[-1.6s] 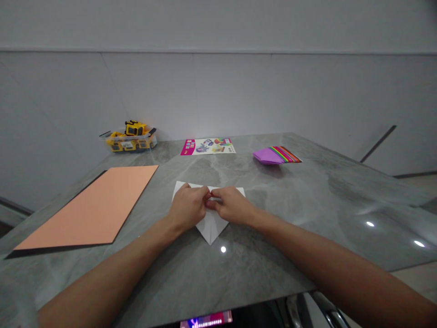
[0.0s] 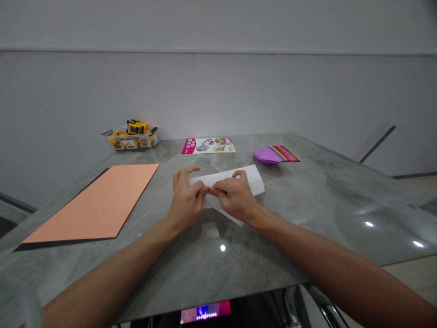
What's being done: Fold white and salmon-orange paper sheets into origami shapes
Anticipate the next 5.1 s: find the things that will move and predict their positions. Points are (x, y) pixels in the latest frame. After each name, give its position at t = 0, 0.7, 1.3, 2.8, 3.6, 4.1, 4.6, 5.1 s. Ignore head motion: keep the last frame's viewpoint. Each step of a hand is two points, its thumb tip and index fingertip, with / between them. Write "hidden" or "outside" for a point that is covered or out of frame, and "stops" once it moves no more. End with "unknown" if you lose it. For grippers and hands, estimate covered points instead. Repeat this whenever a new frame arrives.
folded white paper sheet: (229, 188) (200, 183) (192, 171) (200, 172) (207, 172) (201, 165) (203, 164) (203, 169)
left hand: (205, 185)/(206, 193) (194, 184)/(201, 188) (196, 180)/(196, 187) (209, 197)/(189, 172) (205, 192)/(195, 173) (202, 187)/(195, 169) (196, 179)/(198, 173) (189, 176)/(189, 175)
right hand: (210, 189)/(213, 197) (213, 185)/(217, 188) (213, 182)/(214, 183) (213, 186)/(212, 186) (216, 181)/(217, 184) (217, 180)/(218, 179) (215, 183)/(217, 184) (215, 184)/(218, 183)

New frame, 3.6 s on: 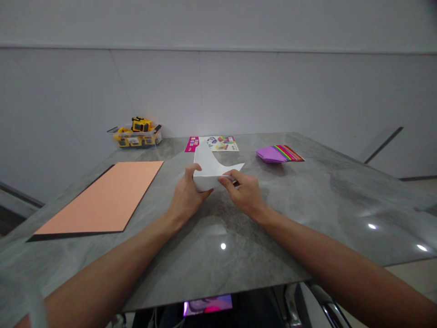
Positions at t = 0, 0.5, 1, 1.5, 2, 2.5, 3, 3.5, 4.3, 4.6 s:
folded white paper sheet: (212, 169) (206, 162) (208, 162) (208, 167) (213, 168) (211, 164) (212, 166) (204, 165) (202, 166) (209, 185)
left hand: (210, 189)/(200, 171) (207, 184)/(201, 167) (201, 176)/(203, 171) (194, 173)/(194, 172) (206, 182)/(203, 184) (192, 175)/(194, 177) (208, 187)/(216, 186) (196, 182)/(203, 186) (200, 179)/(203, 178) (206, 197)/(207, 193)
right hand: (221, 178)/(221, 181) (222, 177)/(222, 177) (220, 181)/(222, 182) (220, 182)/(223, 181) (215, 183)/(219, 187) (220, 180)/(224, 182) (217, 179)/(222, 185) (219, 178)/(223, 182) (225, 180)/(217, 174) (223, 189)/(213, 186)

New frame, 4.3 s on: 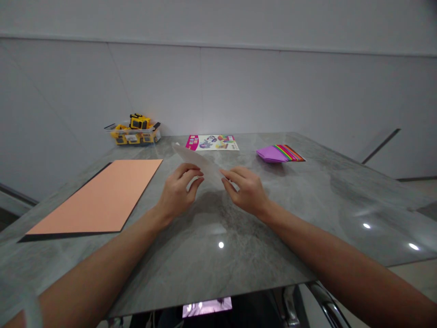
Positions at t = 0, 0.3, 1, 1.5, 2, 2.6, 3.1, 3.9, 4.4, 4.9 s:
folded white paper sheet: (203, 165) (210, 185) (208, 187) (209, 185) (202, 202) (212, 209) (210, 214) (213, 233) (214, 234) (219, 218)
left hand: (201, 179)/(204, 177) (207, 197)/(208, 192) (207, 203)/(210, 195) (207, 198)/(206, 199) (205, 204)/(195, 215) (218, 199)/(218, 203) (218, 201)/(218, 211) (217, 193)/(216, 208) (219, 194)/(213, 212) (210, 191)/(207, 189)
right hand: (226, 179)/(218, 173) (224, 188)/(214, 185) (223, 198)/(214, 196) (218, 197)/(213, 197) (230, 190)/(229, 194) (214, 187)/(211, 184) (212, 194)/(207, 186) (215, 188)/(215, 201) (220, 182)/(225, 201) (218, 183)/(218, 203)

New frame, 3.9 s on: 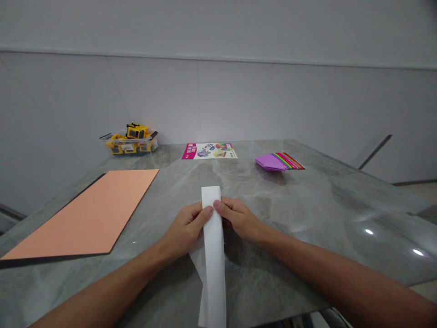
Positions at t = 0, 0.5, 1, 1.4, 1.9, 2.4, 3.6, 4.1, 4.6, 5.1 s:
folded white paper sheet: (212, 255) (213, 256) (219, 236) (214, 223) (202, 207) (208, 232) (208, 229) (220, 216) (223, 218) (226, 243)
left hand: (216, 208)/(215, 225) (218, 210)/(212, 230) (209, 205)/(205, 202) (210, 207)/(182, 174) (196, 193)/(191, 186) (203, 220)/(204, 207) (206, 201)/(217, 206) (222, 209)/(214, 184) (227, 213)/(220, 190) (229, 224)/(235, 210)
right hand: (214, 203)/(215, 217) (219, 196)/(225, 216) (217, 197)/(218, 218) (216, 211)/(217, 213) (223, 211)/(218, 207) (229, 215)/(229, 216) (219, 196)/(214, 201) (219, 203)/(216, 205) (214, 204)/(213, 208) (218, 198)/(218, 207)

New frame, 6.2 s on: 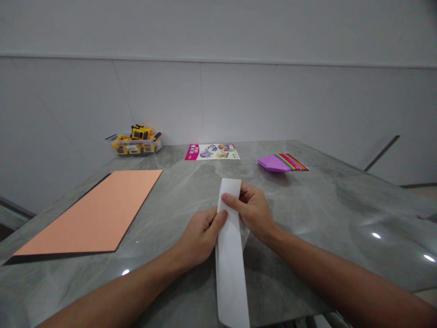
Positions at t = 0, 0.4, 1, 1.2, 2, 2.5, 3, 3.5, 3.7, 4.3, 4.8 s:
folded white paper sheet: (231, 251) (226, 251) (231, 256) (223, 255) (228, 239) (226, 234) (232, 220) (237, 206) (237, 207) (223, 226) (230, 216)
left hand: (229, 211)/(226, 232) (226, 208)/(225, 227) (222, 207)/(215, 229) (224, 205)/(219, 227) (228, 212)/(225, 236) (229, 216)/(228, 236) (230, 223)/(229, 240) (223, 219)/(222, 238) (223, 217)/(221, 237) (220, 210)/(213, 226) (219, 212)/(217, 223)
right hand: (223, 195)/(225, 197) (221, 197)/(226, 204) (222, 200)/(232, 205) (223, 198)/(234, 204) (224, 194)/(224, 192) (224, 199)/(228, 203) (230, 191)/(236, 196) (238, 181)/(243, 185) (238, 180)/(242, 184) (223, 196)/(227, 199) (232, 187)/(237, 191)

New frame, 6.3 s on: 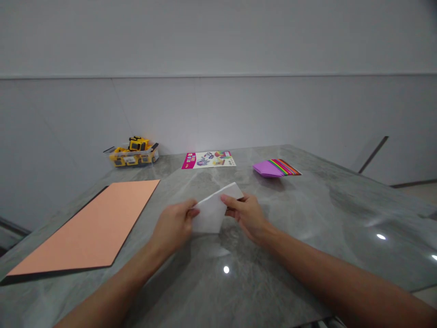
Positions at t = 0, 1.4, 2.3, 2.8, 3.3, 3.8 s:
folded white paper sheet: (213, 210) (206, 209) (201, 209) (192, 226) (192, 198) (192, 203)
left hand: (196, 210)/(198, 217) (203, 207)/(204, 214) (192, 205)/(192, 213) (163, 186)/(161, 209) unknown
right hand: (223, 196)/(221, 197) (218, 205)/(215, 214) (220, 208)/(221, 213) (214, 229)/(227, 240) (233, 202)/(239, 214) (206, 236)/(211, 239)

